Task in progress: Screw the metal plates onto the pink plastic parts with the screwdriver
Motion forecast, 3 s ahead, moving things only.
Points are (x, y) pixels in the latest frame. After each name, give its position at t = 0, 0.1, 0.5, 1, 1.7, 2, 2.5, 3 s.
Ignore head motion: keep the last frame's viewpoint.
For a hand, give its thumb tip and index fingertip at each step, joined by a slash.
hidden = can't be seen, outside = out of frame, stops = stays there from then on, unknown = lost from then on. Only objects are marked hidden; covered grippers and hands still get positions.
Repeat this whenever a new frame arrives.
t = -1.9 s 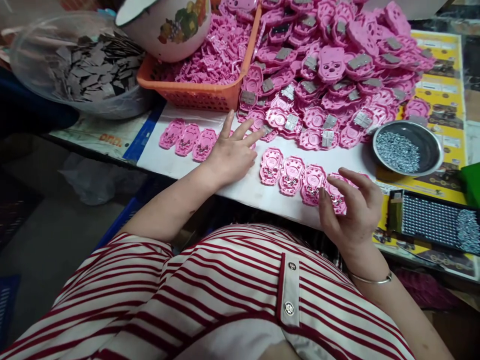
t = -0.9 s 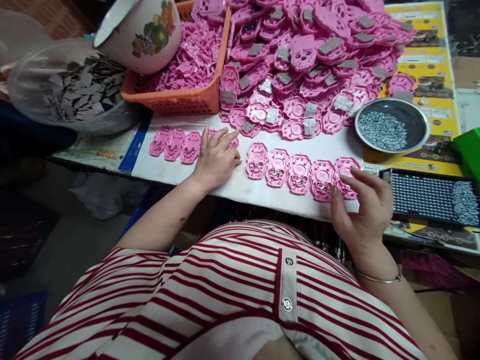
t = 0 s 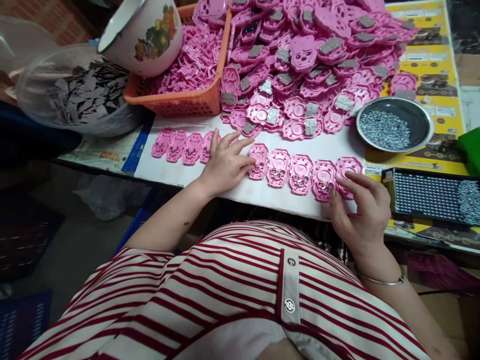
left hand: (253, 163)/(255, 163) (255, 165)/(256, 165) (254, 163)/(254, 166) (237, 154)/(240, 157) (252, 151)/(251, 153) (250, 144)/(254, 145) (261, 143)/(261, 147) (264, 194)/(264, 141)
right hand: (329, 192)/(336, 178) (329, 193)/(336, 178) (328, 193)/(334, 180) (327, 194)/(335, 181) (327, 194)/(332, 181) (325, 193)/(330, 179) (295, 191)/(294, 180) (291, 189)/(287, 178)

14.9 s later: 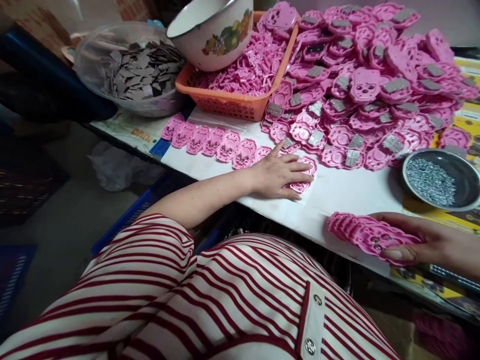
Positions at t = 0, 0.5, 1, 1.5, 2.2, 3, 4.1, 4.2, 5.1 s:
stack of pink plastic parts: (371, 237) (361, 227) (354, 210) (343, 205) (385, 231) (357, 214) (365, 227) (363, 226) (359, 223)
left hand: (298, 197)/(311, 179) (333, 243)/(353, 196) (351, 222)/(360, 195) (344, 213)/(342, 189) (389, 238)/(384, 216) (342, 221)/(337, 191) (353, 250)/(375, 214) (352, 248)/(372, 214) (339, 238)/(361, 196)
right hand: (376, 238)/(364, 217) (375, 241)/(352, 220) (357, 199)/(354, 192) (380, 177)/(376, 191) (401, 240)/(407, 223) (349, 231)/(376, 214) (371, 246)/(397, 232) (376, 245)/(395, 232) (358, 252)/(364, 231)

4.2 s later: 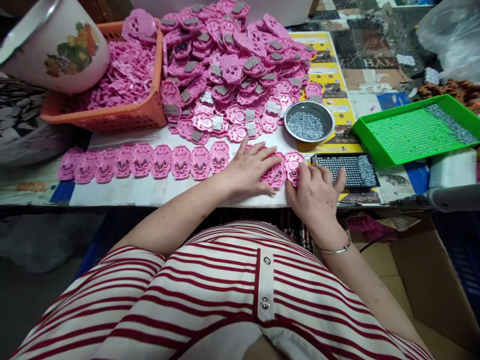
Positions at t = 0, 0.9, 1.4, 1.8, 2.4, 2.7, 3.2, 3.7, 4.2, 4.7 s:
stack of pink plastic parts: (279, 171) (273, 170) (273, 151) (272, 145) hidden hidden hidden hidden hidden hidden
pink plastic shell: hidden hidden hidden hidden (243, 160) (243, 158) (239, 171) (240, 176) stops
pink plastic shell: hidden hidden hidden hidden hidden hidden (292, 178) (268, 182) stops
pink plastic shell: hidden hidden hidden hidden (262, 143) (262, 143) (262, 143) (262, 143) (264, 143) (251, 142)
left hand: (277, 191)/(282, 159) (266, 188)/(269, 148) (274, 172)/(269, 135) (277, 162)/(272, 128) (249, 183)/(246, 148) (250, 176)/(251, 140) (246, 188)/(248, 151) (247, 152)/(244, 126) (244, 128)/(241, 101) (227, 100)/(214, 78)
right hand: (290, 180)/(299, 165) (280, 191)/(279, 174) (280, 164)/(278, 154) (280, 160)/(285, 145) (287, 186)/(299, 172) (288, 189)/(301, 176) (280, 193)/(292, 174) (261, 186)/(271, 165) (260, 158)/(271, 144) (256, 157)/(267, 143)

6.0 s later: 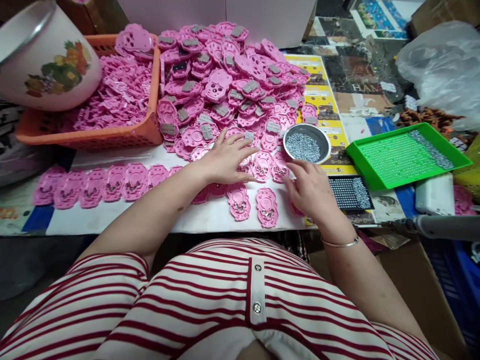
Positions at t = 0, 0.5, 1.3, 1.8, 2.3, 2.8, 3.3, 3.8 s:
pink plastic shell: (239, 202) (238, 204) (247, 202) (248, 199) (248, 199) hidden hidden hidden
pink plastic shell: (267, 207) (267, 207) (268, 204) (266, 203) (262, 201) (258, 198) hidden hidden
pink plastic shell: (295, 203) (299, 201) (288, 202) (288, 201) (288, 194) (288, 194) (288, 194) hidden
left hand: (255, 179)/(259, 151) (242, 222)/(238, 185) (248, 219)/(253, 186) (230, 186)/(223, 164) (230, 198)/(223, 172) (112, 190)/(93, 175) (14, 150)/outside (66, 110)/(40, 85)
right hand: (281, 177)/(284, 165) (293, 218)/(303, 199) (269, 221)/(275, 197) (256, 223)/(258, 197) (242, 217)/(241, 193) (215, 223)/(210, 198) (179, 201)/(166, 182) (178, 169)/(174, 158)

